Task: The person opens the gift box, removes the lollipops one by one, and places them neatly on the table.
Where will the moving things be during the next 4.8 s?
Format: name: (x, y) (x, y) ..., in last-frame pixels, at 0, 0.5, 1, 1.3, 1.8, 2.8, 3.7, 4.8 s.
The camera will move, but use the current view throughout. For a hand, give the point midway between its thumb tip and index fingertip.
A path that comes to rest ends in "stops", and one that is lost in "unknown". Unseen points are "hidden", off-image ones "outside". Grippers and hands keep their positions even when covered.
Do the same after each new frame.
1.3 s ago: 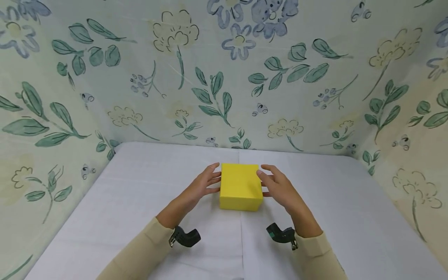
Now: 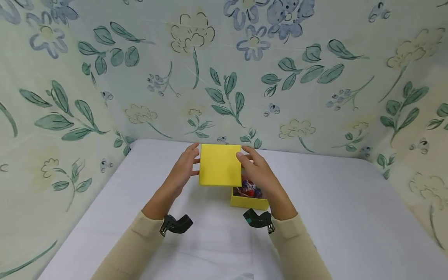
yellow box lid: (221, 165) (207, 163) (200, 158) (199, 161) (198, 165) (194, 173) stops
left hand: (202, 146) (189, 145) (184, 148) (181, 154) unknown
right hand: (243, 150) (228, 149) (218, 153) (217, 156) (217, 165) (208, 188) (223, 184) (266, 173)

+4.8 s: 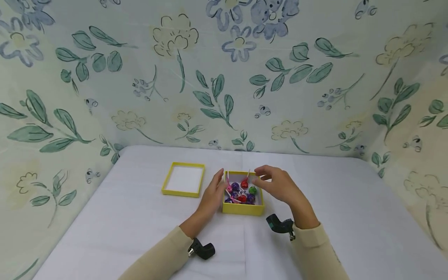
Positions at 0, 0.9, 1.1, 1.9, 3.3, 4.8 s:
green lollipop: (253, 191) (251, 190) (251, 190) (253, 186) (272, 176) (272, 180)
right hand: (257, 177) (252, 189) (253, 190) (255, 186) (281, 175) (282, 179)

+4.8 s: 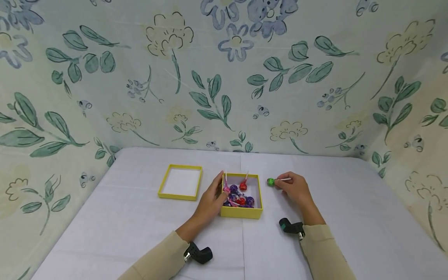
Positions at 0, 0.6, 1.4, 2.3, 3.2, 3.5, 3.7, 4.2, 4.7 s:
right hand: (281, 181) (279, 177) (281, 178) (284, 175) (269, 169) (258, 171) (256, 172) (251, 173) (246, 184)

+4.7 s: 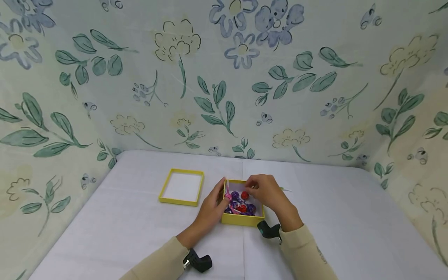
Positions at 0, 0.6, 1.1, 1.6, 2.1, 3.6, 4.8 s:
red lollipop: (245, 195) (245, 196) (244, 195) (244, 192) (255, 186) (273, 191) (275, 196)
right hand: (248, 190) (246, 195) (246, 195) (247, 193) (260, 186) (282, 190) (284, 197)

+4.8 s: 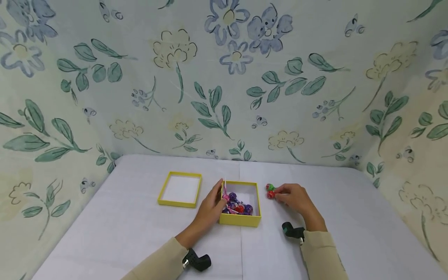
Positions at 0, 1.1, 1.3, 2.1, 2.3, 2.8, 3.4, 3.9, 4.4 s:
right hand: (279, 196) (280, 197) (281, 196) (280, 196) (280, 196) (279, 190) (271, 186) (264, 188) (252, 194)

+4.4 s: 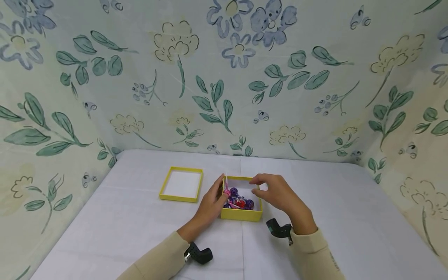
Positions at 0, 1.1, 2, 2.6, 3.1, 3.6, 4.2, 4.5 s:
right hand: (254, 189) (242, 200) (242, 203) (241, 205) (241, 205) (241, 205) (244, 200) (246, 197)

